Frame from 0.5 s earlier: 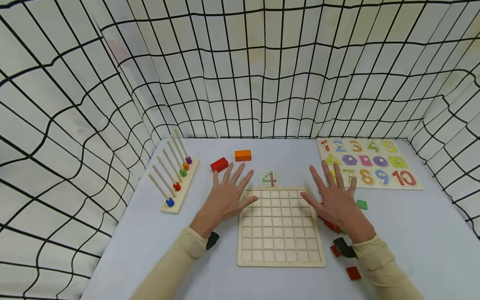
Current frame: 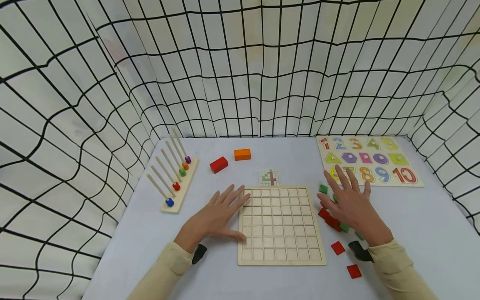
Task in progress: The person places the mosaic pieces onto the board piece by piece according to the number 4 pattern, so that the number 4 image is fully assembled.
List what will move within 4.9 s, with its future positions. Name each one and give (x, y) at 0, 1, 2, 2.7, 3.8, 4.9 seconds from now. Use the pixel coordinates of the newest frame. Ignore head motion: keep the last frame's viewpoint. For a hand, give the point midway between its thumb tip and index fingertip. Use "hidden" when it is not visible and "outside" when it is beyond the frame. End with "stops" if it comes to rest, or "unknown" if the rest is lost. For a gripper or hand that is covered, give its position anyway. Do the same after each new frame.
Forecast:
green square tile: (323, 189) (322, 188) (304, 186) (285, 192) stops
left hand: (240, 214) (235, 223) unknown
right hand: (311, 184) (312, 191) (293, 189) (275, 194) (282, 196) (321, 199)

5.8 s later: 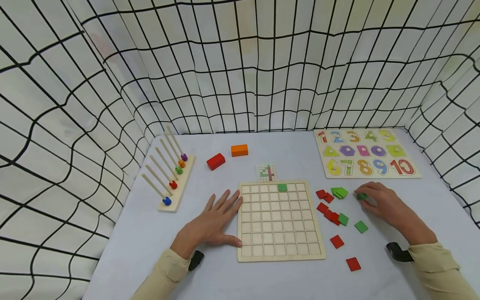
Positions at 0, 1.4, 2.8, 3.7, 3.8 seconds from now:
green square tile: (362, 197) (306, 188) (273, 197) stops
right hand: (346, 200) (295, 194) (263, 200) (287, 196) (291, 196)

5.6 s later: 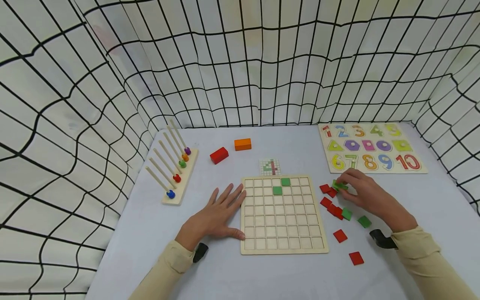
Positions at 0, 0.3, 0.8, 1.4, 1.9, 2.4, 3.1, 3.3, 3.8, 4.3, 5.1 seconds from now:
lime green square tile: (338, 186) (325, 184) (304, 187) (280, 191) (267, 200) stops
right hand: (327, 190) (316, 191) (295, 191) (271, 197) (259, 202) (262, 204) (280, 198) (288, 197) (312, 196) (332, 192) (327, 192)

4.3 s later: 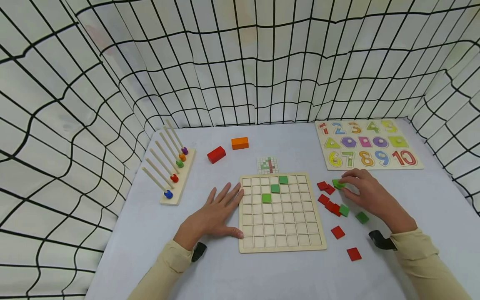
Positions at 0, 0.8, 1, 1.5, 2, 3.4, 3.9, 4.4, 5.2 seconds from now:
lime green square tile: (339, 185) (336, 184) (332, 184) (309, 181) (282, 194) (257, 207) stops
right hand: (329, 190) (324, 190) (320, 189) (300, 187) (273, 199) (248, 213) (263, 208) (287, 206) (328, 216)

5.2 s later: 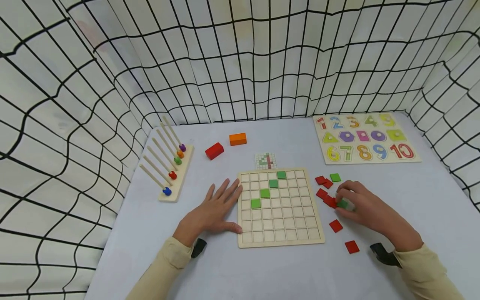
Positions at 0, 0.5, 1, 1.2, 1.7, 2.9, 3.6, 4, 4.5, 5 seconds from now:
green square tile: (343, 204) (343, 202) (326, 194) (314, 195) (287, 200) (257, 214) stops
right hand: (326, 210) (331, 210) (316, 203) (306, 202) (278, 204) (247, 219) (248, 218) (264, 208) (284, 200) (306, 190)

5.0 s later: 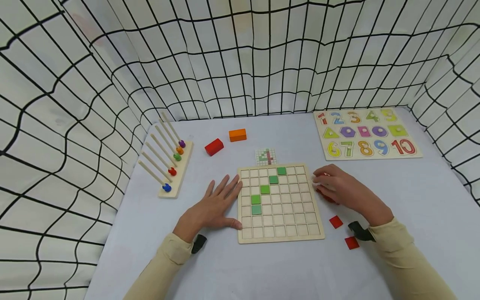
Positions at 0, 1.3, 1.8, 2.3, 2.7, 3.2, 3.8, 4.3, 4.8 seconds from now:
lime green square tile: hidden (336, 179) (319, 194) (287, 209) (268, 209) stops
right hand: (306, 187) (324, 185) (308, 197) (277, 212) (259, 213) (256, 213) (262, 213) (285, 206) (312, 207)

